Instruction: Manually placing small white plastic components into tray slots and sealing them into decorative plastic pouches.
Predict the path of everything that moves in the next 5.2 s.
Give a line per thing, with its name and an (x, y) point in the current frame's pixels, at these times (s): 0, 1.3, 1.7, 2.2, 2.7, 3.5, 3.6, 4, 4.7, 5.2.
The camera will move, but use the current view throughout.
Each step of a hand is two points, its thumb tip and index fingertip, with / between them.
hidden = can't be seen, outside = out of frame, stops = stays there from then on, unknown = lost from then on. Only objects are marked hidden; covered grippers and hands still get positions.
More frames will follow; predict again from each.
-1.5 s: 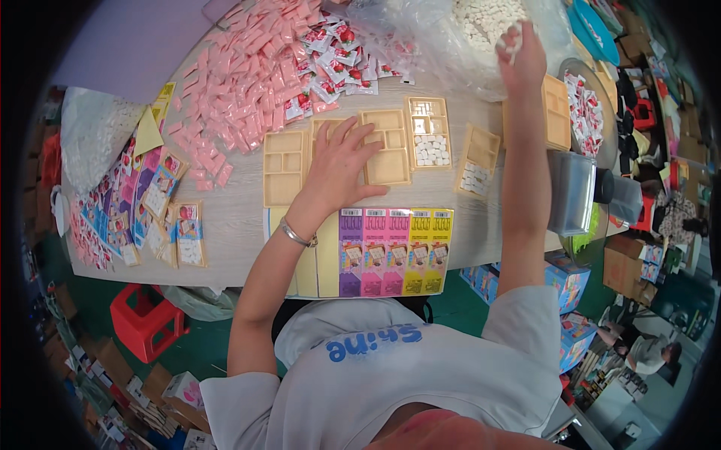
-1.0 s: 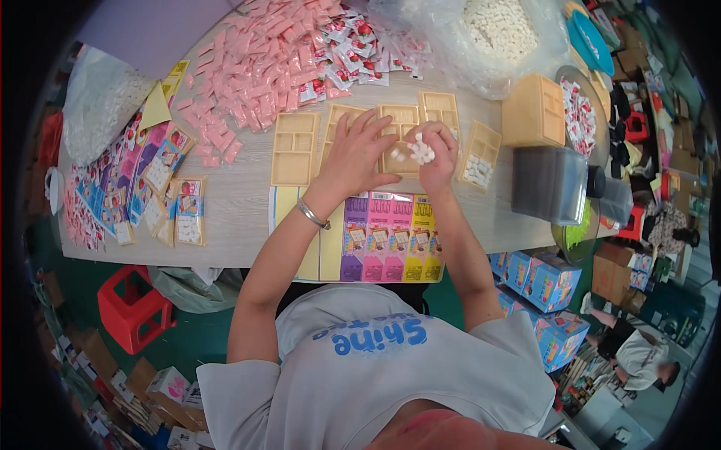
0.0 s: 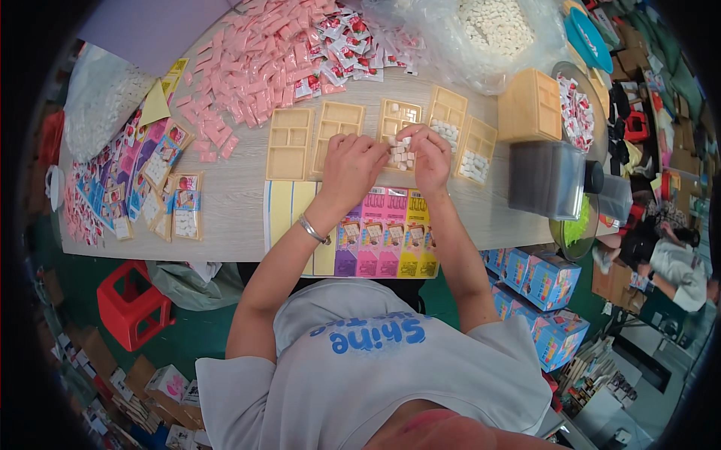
beige compartment tray: (338, 134) (338, 134) (338, 134) (338, 134) (338, 134) (340, 149) (344, 151) (345, 166) (362, 142) (361, 140)
handful of small white pieces: hidden hidden hidden hidden hidden hidden hidden hidden (394, 130) (358, 153)
left hand: (385, 163)/(387, 149) (392, 196)/(396, 149) unknown
right hand: (420, 140)/(413, 153) (410, 168)/(412, 163) (411, 155)/(413, 152) (413, 151)/(414, 148) (429, 140)/(425, 131) (476, 53)/(466, 51) (504, 31)/(493, 27) (459, 16)/(470, 11) (412, 89)/(401, 102) (385, 110)/(374, 120)

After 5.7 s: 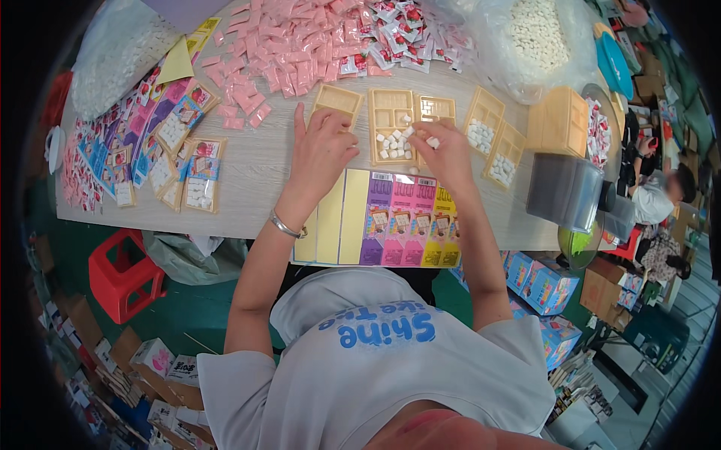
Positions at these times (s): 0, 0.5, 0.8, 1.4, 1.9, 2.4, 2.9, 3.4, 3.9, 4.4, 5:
left hand: (354, 152)/(354, 143) (383, 166)/(383, 145) (391, 181)/(389, 139) (381, 166)/(373, 124) (370, 145)/(379, 114) (382, 170)/(388, 129) unknown
right hand: (415, 135)/(418, 127) (400, 136)/(400, 128) (405, 125)/(408, 118) (402, 129)/(406, 126) (384, 144)/(385, 140) (410, 169)/(415, 165) (390, 141)/(392, 135) (410, 146)/(412, 140) (420, 127)/(413, 130) (410, 121)/(401, 125) (497, 78)/(491, 73)

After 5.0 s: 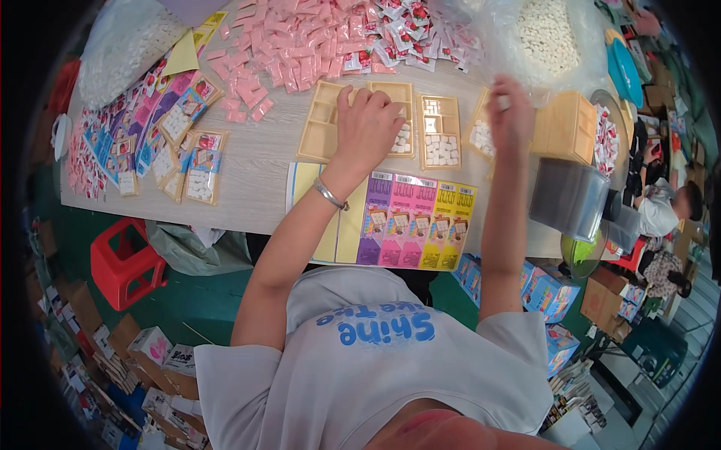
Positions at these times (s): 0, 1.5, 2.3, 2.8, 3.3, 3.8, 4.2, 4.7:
beige compartment tray: (326, 119) (326, 119) (337, 122) (338, 123) (340, 122) (344, 116) stops
handful of small white pieces: hidden hidden (527, 65) (356, 132) (344, 139) (341, 134) (347, 136) (350, 136)
left hand: (401, 119)/(401, 107) (410, 175)/(406, 122) (334, 166)/(327, 120) (349, 163)/(332, 126) (333, 159)/(320, 137) (337, 147)/(328, 129) (334, 148)/(328, 123) (351, 178)/(340, 127)
right hand: (505, 80)/(499, 75) (532, 32)/(539, 30) (539, 46)/(533, 40) (377, 95)/(368, 110) (391, 93)/(378, 118) (348, 124)/(344, 116) (357, 128)/(355, 115) (361, 126)/(362, 117)

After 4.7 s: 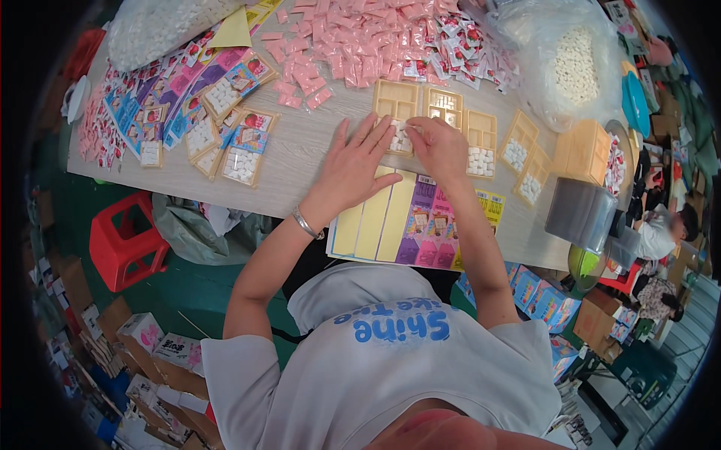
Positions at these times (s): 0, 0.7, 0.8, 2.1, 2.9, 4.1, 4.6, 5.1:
bunch of thin green plastic sticks: hidden hidden hidden hidden hidden hidden (611, 270) (531, 188)
left hand: (396, 177)/(392, 127) (407, 183)/(404, 129) (408, 183)/(405, 128) (400, 147)/(403, 110) (415, 182)/(418, 128) (505, 191)/(510, 156) (521, 202)/(532, 172) (528, 163)/(542, 150)
right hand: (411, 129)/(412, 121) (432, 130)/(429, 123) (434, 129)/(429, 122) (412, 136)/(411, 128) (582, 75)/(585, 74) (588, 256)/(588, 258) (610, 272)/(606, 272) (537, 199)/(536, 194)

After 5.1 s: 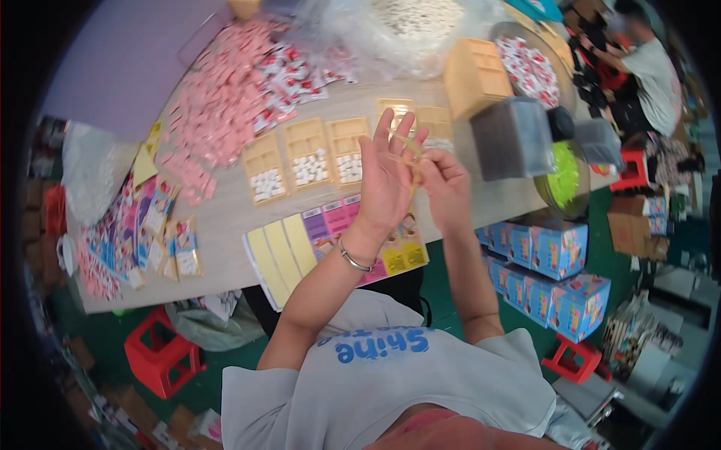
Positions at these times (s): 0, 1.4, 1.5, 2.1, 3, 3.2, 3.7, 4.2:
colorful label sticker sheet: (336, 246) (336, 246) (336, 246) (336, 246) (336, 246) (330, 251) (330, 260) (328, 260)
bunch of thin green plastic sticks: (410, 155) (373, 145) (373, 145) (328, 178) (340, 199) (337, 193) (344, 212) (343, 215)
left hand: (365, 140)/(394, 112) (362, 142)/(373, 139) (364, 141)/(374, 139) (329, 185)/(328, 175) (341, 203)/(337, 201) (341, 203)/(336, 202) (343, 220)/(338, 215) (343, 226)/(337, 223)
right hand: (424, 161)/(421, 157) (383, 148)/(379, 140) (381, 148)/(377, 141) (388, 118)/(384, 116) (378, 121)/(383, 122) (386, 108)/(391, 109) (372, 141)/(370, 136) (351, 197)/(355, 195)

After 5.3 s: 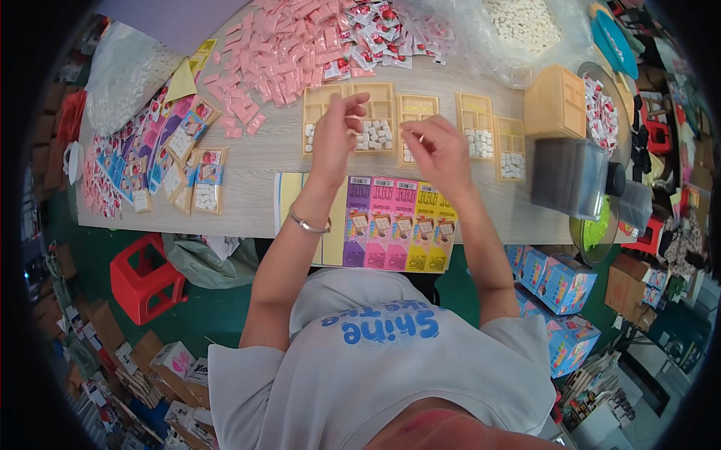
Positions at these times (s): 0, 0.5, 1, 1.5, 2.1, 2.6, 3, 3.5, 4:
thin green plastic stick: hidden hidden hidden hidden hidden (637, 234) (625, 237) (499, 186) (489, 190)
left hand: (349, 101)/(370, 103) (293, 138)/(342, 117) (334, 128)/(314, 99) (357, 147)/(332, 110) (370, 67)/(367, 69) (373, 72)/(373, 67) (376, 77)/(375, 78) (377, 74)/(377, 74) (379, 70)/(376, 68)
right hand: (404, 137)/(403, 129) (362, 164)/(361, 154) (388, 93)/(389, 87) (624, 210)/(626, 210) (594, 206)/(594, 208) (632, 231)/(629, 231) (612, 230)/(613, 233) (485, 192)/(487, 192) (475, 197)/(476, 197)

